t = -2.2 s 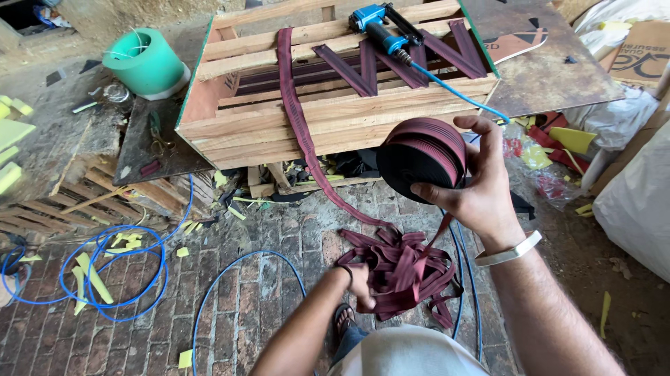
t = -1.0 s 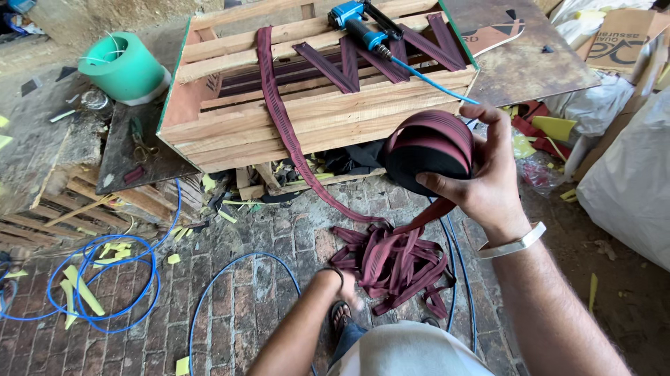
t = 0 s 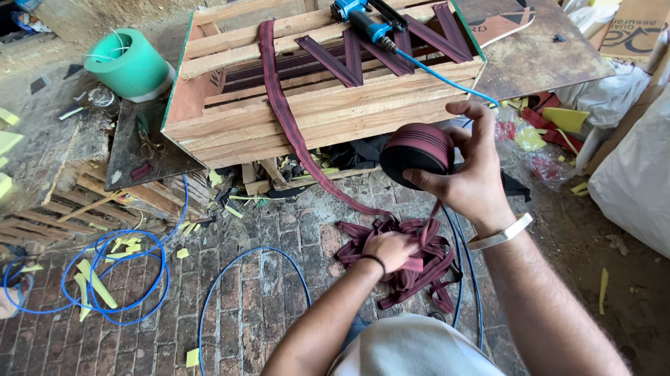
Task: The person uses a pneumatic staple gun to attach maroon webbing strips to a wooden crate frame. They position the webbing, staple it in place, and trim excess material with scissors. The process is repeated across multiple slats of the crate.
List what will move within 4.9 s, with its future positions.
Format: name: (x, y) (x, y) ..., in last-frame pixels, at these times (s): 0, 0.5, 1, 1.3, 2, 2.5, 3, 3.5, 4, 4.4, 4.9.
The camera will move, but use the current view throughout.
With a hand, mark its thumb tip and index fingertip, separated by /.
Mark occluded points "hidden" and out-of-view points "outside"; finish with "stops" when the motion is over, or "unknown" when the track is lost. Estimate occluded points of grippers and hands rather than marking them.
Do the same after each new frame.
maroon webbing roll with black core: (418, 156) (423, 153) (422, 154) (452, 152) (439, 154) (437, 153) (448, 155) (505, 230) (519, 239) (495, 232) hidden
long maroon webbing strip: (408, 266) (415, 267) (416, 269) (406, 265) (414, 271) (415, 271) (414, 268) (406, 249) (405, 250) (406, 246) (374, 259)
left hand: (406, 259)/(399, 257) (449, 219)/(450, 223) (448, 222)/(442, 205) (380, 266)/(382, 238) (451, 240)/(438, 180) (459, 226)/(443, 171) (444, 210)/(449, 221) (370, 231)/(374, 235) (353, 238)/(358, 242) (359, 236)/(364, 245) (331, 217)/(338, 222)
right hand: (409, 179)/(453, 112) (412, 176)/(459, 110) (417, 178)/(464, 111) (438, 172)/(491, 111) (429, 175)/(478, 115) (427, 177)/(475, 118) (438, 175)/(478, 125) (504, 229)/(512, 213) (518, 238)/(527, 228) (496, 231)/(506, 220) (391, 235)/(389, 222)

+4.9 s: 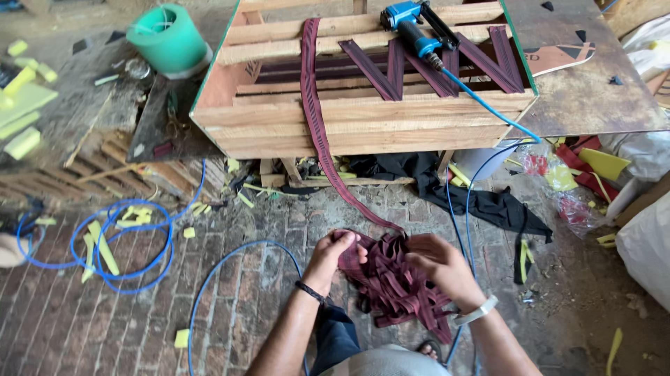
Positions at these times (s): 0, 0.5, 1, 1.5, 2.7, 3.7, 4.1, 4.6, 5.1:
blue pneumatic staple gun: (416, 31) (416, 31) (416, 31) (416, 31) (416, 31) (383, 26) (362, 42) (334, 46) (331, 45)
long maroon webbing strip: (393, 282) (323, 254) (329, 241) (341, 240) (385, 197) (331, 124) (331, 119) (329, 118) (338, 127)
left hand: (350, 233)/(357, 239) (291, 198)/(297, 187) (309, 112)/(302, 105) (340, 207)/(344, 210) (341, 151)/(353, 159) (329, 72)/(327, 68) (330, 67)/(329, 65) (331, 69)/(324, 67) (336, 96)/(327, 93)
right hand: (412, 257)/(411, 242) (318, 211)/(313, 213) (380, 186)/(373, 188) (394, 201)/(388, 200) (398, 151)/(395, 137) (389, 62)/(403, 24) (361, 70)/(373, 65) (338, 69)/(343, 75) (335, 67)/(340, 72)

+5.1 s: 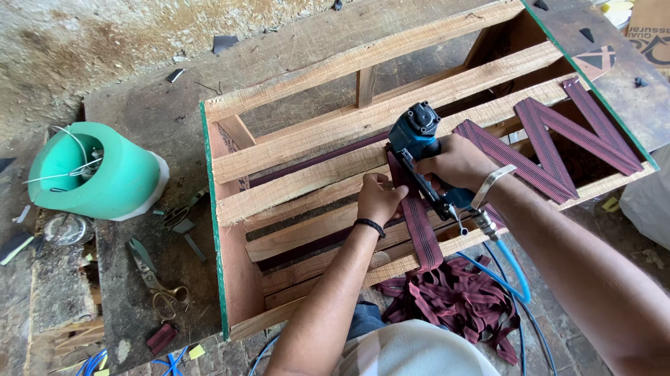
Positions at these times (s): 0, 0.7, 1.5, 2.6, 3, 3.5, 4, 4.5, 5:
blue pneumatic staple gun: (424, 151) (504, 248) (487, 260) (467, 196) (464, 201) (409, 182) (358, 157) (395, 191) (412, 273)
long maroon webbing strip: (421, 228) (432, 259) (414, 220) (381, 272) (364, 199) (379, 199) (361, 187) (325, 235) (347, 223)
left hand: (404, 187)/(386, 181) (428, 222)/(443, 236) (433, 242)/(431, 261) (334, 306)/(349, 290) (304, 135)/(308, 134) (316, 139)/(316, 124) (321, 137)/(317, 122) (322, 141)/(319, 126) (361, 264)/(366, 258)
right hand: (418, 168)/(424, 172) (476, 257)/(478, 251) (474, 276)/(486, 282) (450, 204)/(465, 208) (461, 213)/(471, 211) (411, 204)/(428, 210) (363, 174)/(373, 178) (398, 212)/(406, 212) (408, 283)/(416, 270)

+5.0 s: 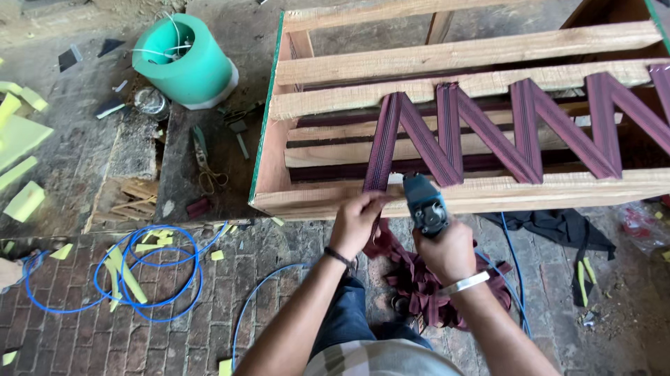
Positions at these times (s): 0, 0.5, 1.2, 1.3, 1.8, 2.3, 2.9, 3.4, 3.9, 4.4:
blue pneumatic staple gun: (427, 209) (419, 217) (406, 201) (419, 181) (411, 158) (414, 157) (322, 94) (342, 140) (345, 206) (322, 220)
long maroon webbing strip: (380, 162) (381, 176) (387, 170) (381, 178) (327, 174) (351, 158) (344, 148) (329, 121) (298, 175) (313, 179)
left hand: (382, 202)/(388, 198) (384, 223)/(389, 220) (391, 225)/(392, 214) (383, 242)/(381, 213) (277, 127)/(281, 134) (312, 91)/(307, 83) (311, 84)/(309, 81) (308, 88)/(302, 88) (294, 221)/(299, 217) (309, 225)/(313, 220)
right hand: (420, 226)/(430, 220) (412, 239)/(421, 245) (394, 221)/(403, 232) (409, 202)/(419, 212) (411, 181)/(423, 189) (408, 183)/(424, 192) (317, 115)/(325, 121) (328, 160)/(336, 167) (330, 225)/(347, 226) (311, 244)/(322, 255)

